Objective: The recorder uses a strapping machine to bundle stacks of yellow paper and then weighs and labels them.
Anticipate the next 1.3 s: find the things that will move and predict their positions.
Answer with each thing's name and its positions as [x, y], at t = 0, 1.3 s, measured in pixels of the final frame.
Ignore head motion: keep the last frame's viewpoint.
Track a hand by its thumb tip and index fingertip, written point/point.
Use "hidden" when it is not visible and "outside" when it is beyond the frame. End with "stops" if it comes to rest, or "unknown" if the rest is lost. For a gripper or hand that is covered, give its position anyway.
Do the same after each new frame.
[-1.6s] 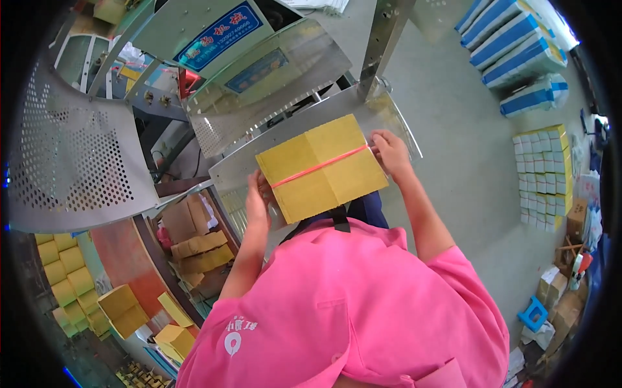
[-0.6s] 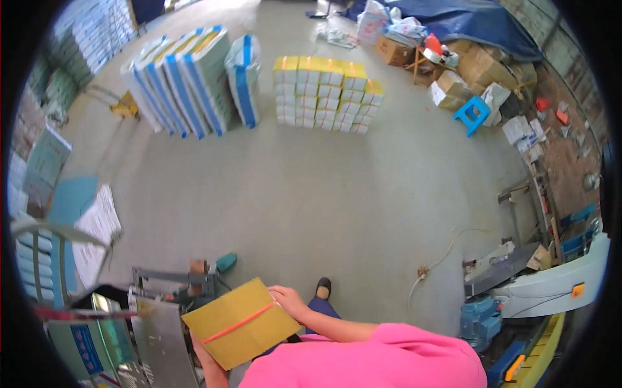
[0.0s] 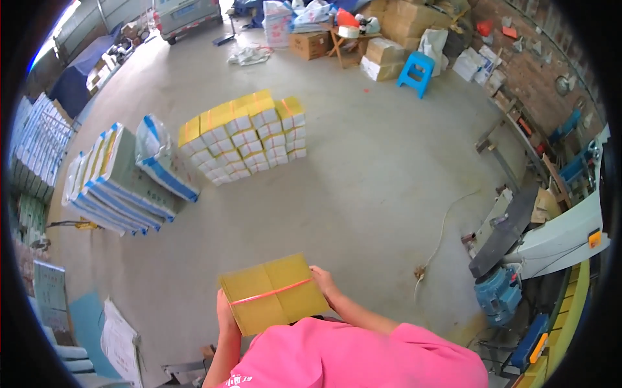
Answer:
strapped yellow paper bundle: [273, 294] [307, 118]
left hand: [231, 288]/[240, 286] [283, 130]/[292, 127]
right hand: [308, 270]/[302, 271] [307, 99]/[307, 105]

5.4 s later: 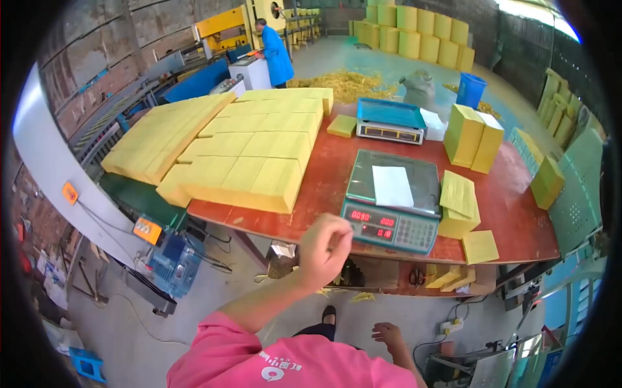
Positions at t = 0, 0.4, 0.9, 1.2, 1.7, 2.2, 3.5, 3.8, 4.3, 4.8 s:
white paper sheet: [392, 185] [392, 185] [393, 185] [387, 183] [389, 183] [390, 182] [389, 174] [399, 209] [365, 198] [405, 201]
left hand: [341, 242]/[343, 241] [403, 174]/[398, 182] [392, 173]/[389, 178] [393, 170]/[389, 177] [394, 169]/[389, 177] [398, 172]/[392, 178] [379, 166]/[382, 167] [383, 196]/[384, 197] [355, 186]/[357, 185] [392, 183]/[391, 184]
right hand: [380, 330]/[377, 329] [424, 219]/[424, 210] [408, 191]/[408, 184] [402, 190]/[399, 183] [402, 189]/[399, 184] [401, 178]/[398, 183] [403, 189]/[411, 181] [412, 218]/[416, 208] [411, 228]/[408, 221] [419, 224]/[417, 215]

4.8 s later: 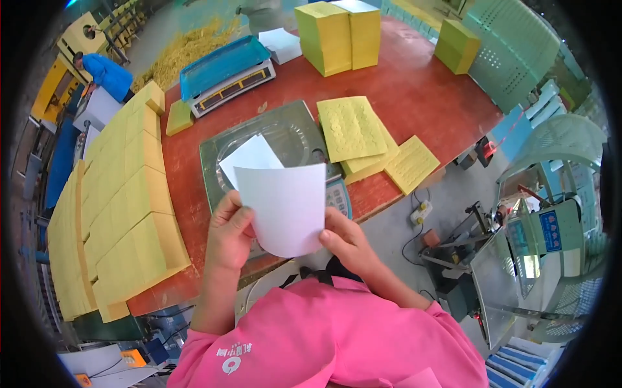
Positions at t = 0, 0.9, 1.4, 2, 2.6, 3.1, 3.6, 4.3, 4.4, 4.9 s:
yellow paper stack with white cover: [363, 35] [363, 35] [338, 47] [403, 85] [443, 122] [491, 179] [494, 295] [476, 286] stops
white paper sheet: [284, 209] [406, 90] [438, 126] [453, 162] [457, 170] [500, 234] [501, 330] [496, 322] [495, 321] [502, 309]
left hand: [249, 207]/[250, 207] [366, 9]/[353, 7] [361, 12]/[348, 13] [436, 51]/[429, 45] [480, 96]/[471, 75] [515, 157]/[512, 130] [502, 279]/[504, 261] [502, 258]/[499, 259] [504, 260]/[500, 262] [501, 262]/[495, 265]
right hand: [319, 231]/[311, 214] [418, 93]/[411, 88] [448, 128]/[439, 119] [465, 164]/[457, 155] [462, 174]/[456, 166] [506, 243]/[504, 234] [502, 336]/[502, 336] [497, 326]/[496, 319] [497, 323]/[497, 315] [497, 317]/[502, 308]

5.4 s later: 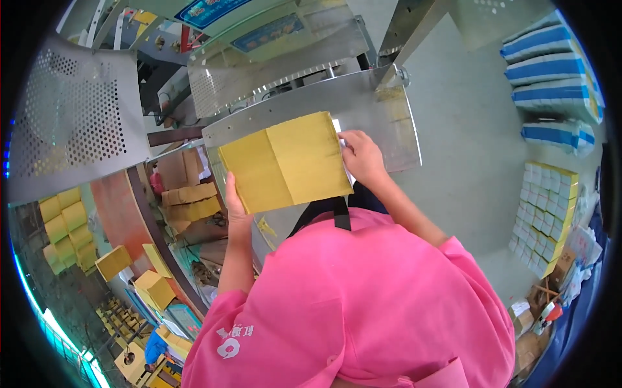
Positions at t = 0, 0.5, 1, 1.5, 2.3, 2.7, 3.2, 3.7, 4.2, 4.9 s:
yellow paper stack with white cover: [285, 162] [301, 159] [296, 160] [303, 157] [294, 160] [284, 164] [283, 162] [288, 164] [301, 129] [304, 76]
left hand: [229, 174]/[246, 161] [234, 170]/[252, 158] [236, 162]/[251, 156] [232, 165]/[253, 158] [234, 162]/[251, 155] [227, 168]/[241, 159] [224, 168]/[240, 159] [231, 169]/[244, 161] [240, 139]/[257, 126] [244, 92]/[263, 83]
right hand: [348, 148]/[342, 136] [357, 136]/[351, 133] [348, 142]/[344, 135] [358, 140]/[351, 135] [351, 140]/[342, 134] [340, 149]/[336, 136] [340, 159]/[335, 133] [346, 157]/[337, 134] [356, 102]/[345, 91] [356, 57]/[346, 56]

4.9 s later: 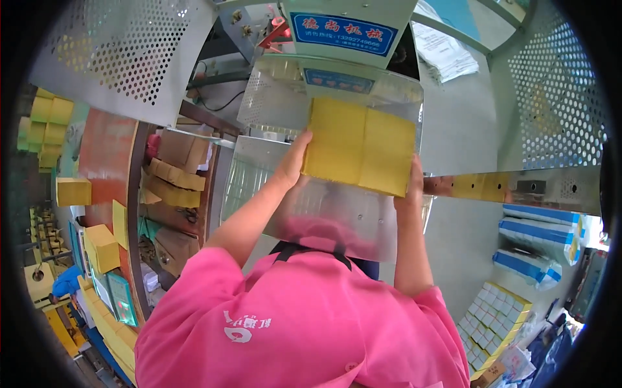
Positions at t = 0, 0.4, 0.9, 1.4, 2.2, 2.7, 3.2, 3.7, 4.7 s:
yellow paper stack with white cover: [360, 145] [365, 148] [366, 147] [364, 148] [324, 203] [332, 189] [333, 193] [317, 168] [425, 342]
left hand: [308, 131]/[325, 131] [316, 135]/[332, 137] [324, 135]/[337, 137] [319, 133]/[331, 134] [256, 167]/[269, 173] [261, 174]/[274, 150] [315, 212]/[324, 179] [294, 177]/[299, 163] [452, 332]/[440, 325]
right hand: [411, 156]/[402, 149] [415, 158]/[408, 150] [414, 159]/[405, 152] [414, 161]/[403, 152] [400, 213]/[390, 209] [395, 215]/[392, 195] [354, 194]/[369, 167] [380, 181]/[377, 165] [418, 360]/[420, 350]

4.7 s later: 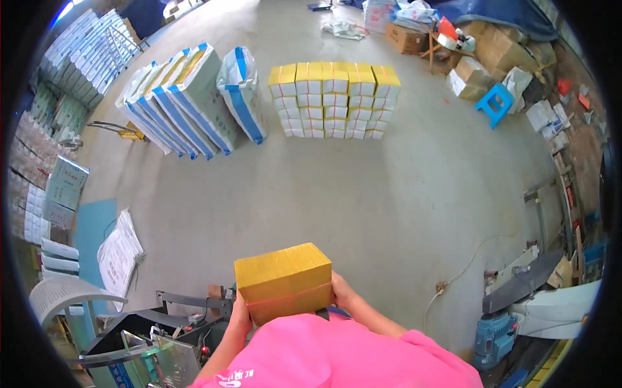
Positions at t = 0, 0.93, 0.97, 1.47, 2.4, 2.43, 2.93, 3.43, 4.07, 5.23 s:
yellow paper stack with white cover: [285, 283] [286, 88] [286, 87] [285, 78] hidden hidden hidden hidden hidden hidden
left hand: [238, 282]/[253, 281] [254, 94]/[266, 93] [257, 92]/[268, 91] [266, 84]/[273, 82] [329, 215]/[335, 217] [331, 219]/[338, 221] [360, 271]/[362, 269] [379, 298]/[379, 290] outside unknown
right hand: [323, 269]/[313, 269] [299, 68]/[299, 78] [299, 67]/[301, 76] [281, 61]/[286, 68] [284, 85]/[279, 83] [279, 91]/[275, 89] [245, 219]/[245, 216] [248, 346]/[250, 344] [295, 372]/[295, 370] unknown

